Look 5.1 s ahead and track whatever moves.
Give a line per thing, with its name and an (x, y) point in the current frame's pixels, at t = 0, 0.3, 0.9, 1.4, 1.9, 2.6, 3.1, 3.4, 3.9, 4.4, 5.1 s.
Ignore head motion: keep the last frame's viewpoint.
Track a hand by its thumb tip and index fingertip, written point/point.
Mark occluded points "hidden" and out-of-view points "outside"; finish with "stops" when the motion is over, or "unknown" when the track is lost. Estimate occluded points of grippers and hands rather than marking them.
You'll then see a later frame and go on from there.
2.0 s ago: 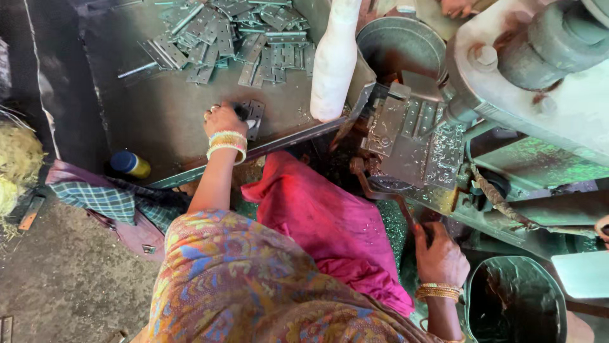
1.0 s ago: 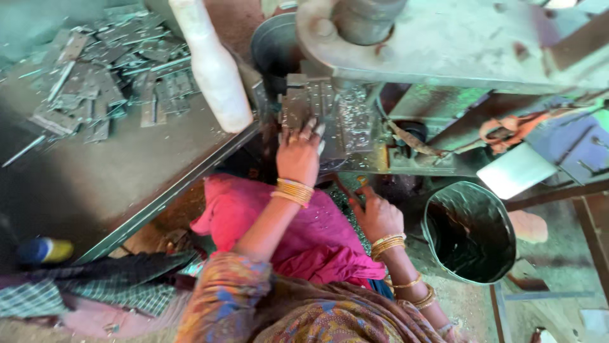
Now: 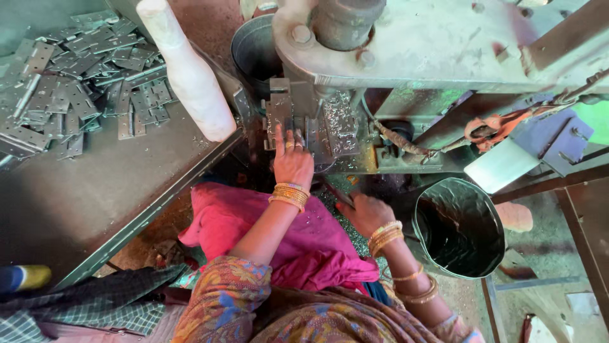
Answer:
rusty bent metal lever handle: (331, 190) (330, 202) (332, 188) (334, 199) (329, 186) (328, 185) (330, 191) (331, 199) (332, 198) (334, 191) (351, 179)
steel hinge: (309, 136) (304, 133) (301, 116) (300, 105) (317, 149) (304, 141) (303, 128) (303, 127) (302, 116) (301, 103) (306, 104)
left hand: (305, 153)/(299, 151) (307, 151)/(300, 142) (305, 135)/(302, 132) (308, 129)/(305, 120) (311, 166)/(308, 150) (306, 158)/(301, 154) (310, 148)/(303, 139) (305, 142)/(302, 130) (306, 139)/(304, 130) (304, 136)/(300, 119) (190, 104)/(163, 87)
right hand: (342, 207)/(356, 206) (336, 220)/(347, 217) (342, 211)/(356, 212) (342, 213)/(354, 215) (345, 186)/(352, 183) (337, 198)/(350, 191) (342, 213)/(356, 213) (336, 220)/(349, 219) (339, 218)/(353, 218) (346, 219)/(357, 214) (384, 181)/(388, 175)

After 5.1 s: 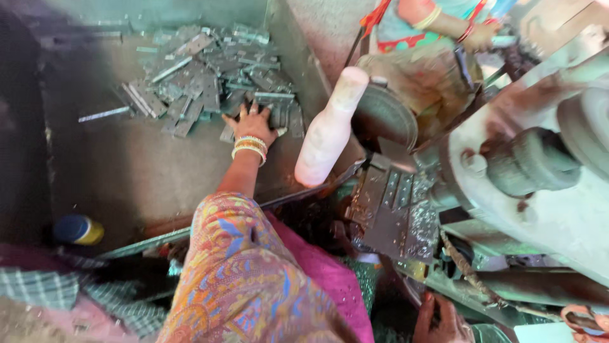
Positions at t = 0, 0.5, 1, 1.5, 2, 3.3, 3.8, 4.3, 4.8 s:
rusty bent metal lever handle: (394, 274) (400, 274) (404, 279) (400, 278) (380, 264) (376, 265) (373, 269) (368, 269) (363, 268)
steel hinge: hidden hidden hidden hidden hidden (216, 166) (341, 206) (367, 210) (370, 207)
steel hinge: (236, 129) (196, 194) stops
left hand: (283, 132)/(268, 108) (260, 153)/(248, 147) (284, 148)/(287, 131) (278, 118)/(252, 86) (256, 163)/(254, 136) (226, 169)/(227, 153) (331, 221)/(335, 215) (363, 225)/(361, 217) (363, 226)/(358, 216)
right hand: (429, 296)/(435, 292) (433, 292)/(437, 282) (437, 297)/(442, 288) (433, 296)/(437, 289) (397, 288)/(402, 283) (386, 296)/(391, 294) (377, 299)/(387, 294) (367, 295)/(381, 284) (364, 299)/(372, 302)

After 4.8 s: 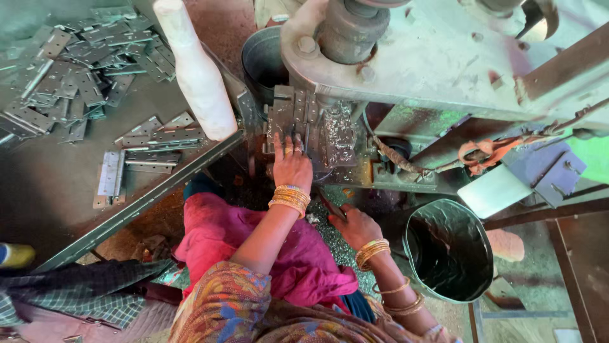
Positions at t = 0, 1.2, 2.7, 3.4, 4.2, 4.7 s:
steel hinge: (304, 141) (302, 114) (303, 139) (302, 142) (299, 130) (301, 118)
left hand: (304, 160)/(298, 153) (302, 139)/(303, 135) (310, 153)/(302, 149) (302, 160)/(298, 156) (302, 150)/(301, 145) (306, 144)/(302, 137)

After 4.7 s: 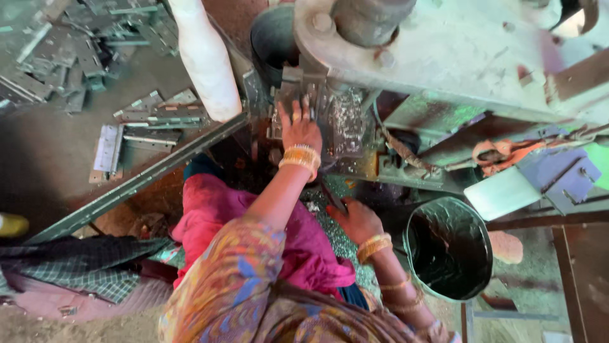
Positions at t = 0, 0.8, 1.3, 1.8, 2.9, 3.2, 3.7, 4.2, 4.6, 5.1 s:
rusty bent metal lever handle: (326, 191) (325, 174) (327, 178) (326, 182) (326, 202) (327, 187) (328, 200) (329, 202) (323, 177) (327, 179)
shiny steel hinge: (108, 149) (111, 138) (200, 122) (307, 138) (308, 118) (309, 105) (311, 99) (310, 92) (318, 145) (310, 132)
left hand: (311, 130)/(309, 123) (116, 132)/(98, 116) (190, 129)/(181, 118) (310, 156)/(306, 151) (311, 136)/(308, 127) (309, 130)/(307, 124) (313, 121)/(310, 113) (311, 114)/(312, 97) (312, 159)/(313, 145) (311, 147)/(312, 133)
right hand: (330, 215)/(341, 214) (359, 175)/(363, 171) (348, 176)/(356, 174) (332, 189)/(343, 180) (331, 218)/(338, 211) (331, 213)/(341, 211) (330, 213)/(342, 214) (325, 217)/(335, 216) (345, 177)/(352, 170) (345, 181)/(351, 176)

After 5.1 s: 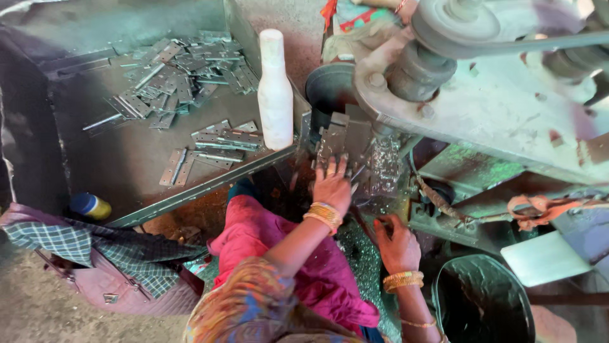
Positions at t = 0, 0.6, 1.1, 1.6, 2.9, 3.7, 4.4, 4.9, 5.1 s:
rusty bent metal lever handle: (359, 217) (354, 235) (354, 236) (354, 238) (362, 238) (360, 212) (361, 225) (355, 222) (352, 242)
shiny steel hinge: (348, 171) (347, 163) (349, 158) (346, 155) (348, 141) (359, 137) stops
steel hinge: (240, 138) (240, 138) (240, 138) (240, 138) hidden (225, 140) (348, 162) stops
left hand: (347, 185)/(350, 173) (346, 180)/(344, 170) (347, 177)/(345, 168) (340, 175)/(342, 170) (350, 161)/(350, 150) (234, 152)/(237, 145) (354, 170)/(354, 152) (349, 176)/(345, 170) (349, 183)/(344, 171)
right hand: (376, 221)/(382, 218) (357, 252)/(368, 248) (354, 256)/(367, 258) (352, 260)/(364, 262) (359, 256)/(371, 254) (386, 218)/(394, 216) (377, 224)/(383, 225) (366, 236)/(376, 230) (350, 262)/(362, 257)

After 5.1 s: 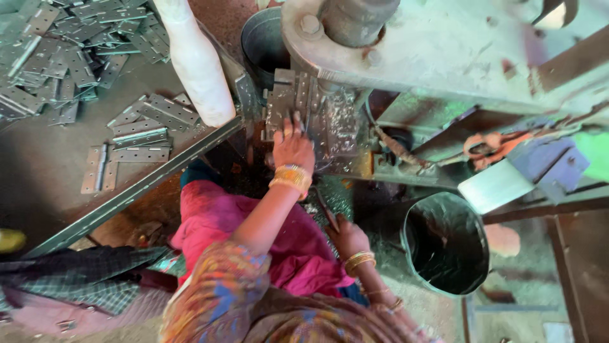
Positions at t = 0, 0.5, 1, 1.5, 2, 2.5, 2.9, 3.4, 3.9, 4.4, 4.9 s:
rusty bent metal lever handle: (322, 204) (324, 201) (324, 199) (323, 192) (329, 188) (321, 184) (324, 189) (324, 192) (326, 206) (325, 178) (323, 174)
steel hinge: (304, 126) (303, 118) (302, 108) (303, 106) (313, 124) (304, 128) (301, 115) (302, 107) (307, 98) stops
steel hinge: (142, 154) (142, 154) (142, 154) (142, 154) (142, 154) (142, 154) (142, 154) (142, 154) (142, 154) (140, 145) (147, 139)
left hand: (308, 145)/(301, 134) (305, 141)/(303, 135) (305, 136)/(305, 127) (309, 133)/(300, 121) (324, 128)/(320, 123) (306, 145)/(301, 142) (308, 138)/(302, 135) (300, 134)/(301, 126) (309, 129)/(305, 122) (178, 133)/(154, 118) (154, 146)/(141, 135)
right hand: (322, 224)/(333, 217) (324, 222)/(337, 220) (327, 221)/(339, 221) (334, 202)/(344, 193) (340, 178)/(346, 172) (331, 197)/(342, 189) (330, 210)/(344, 206) (332, 210)/(343, 207) (330, 222)/(342, 219) (355, 174)/(359, 167) (350, 169)/(357, 163)

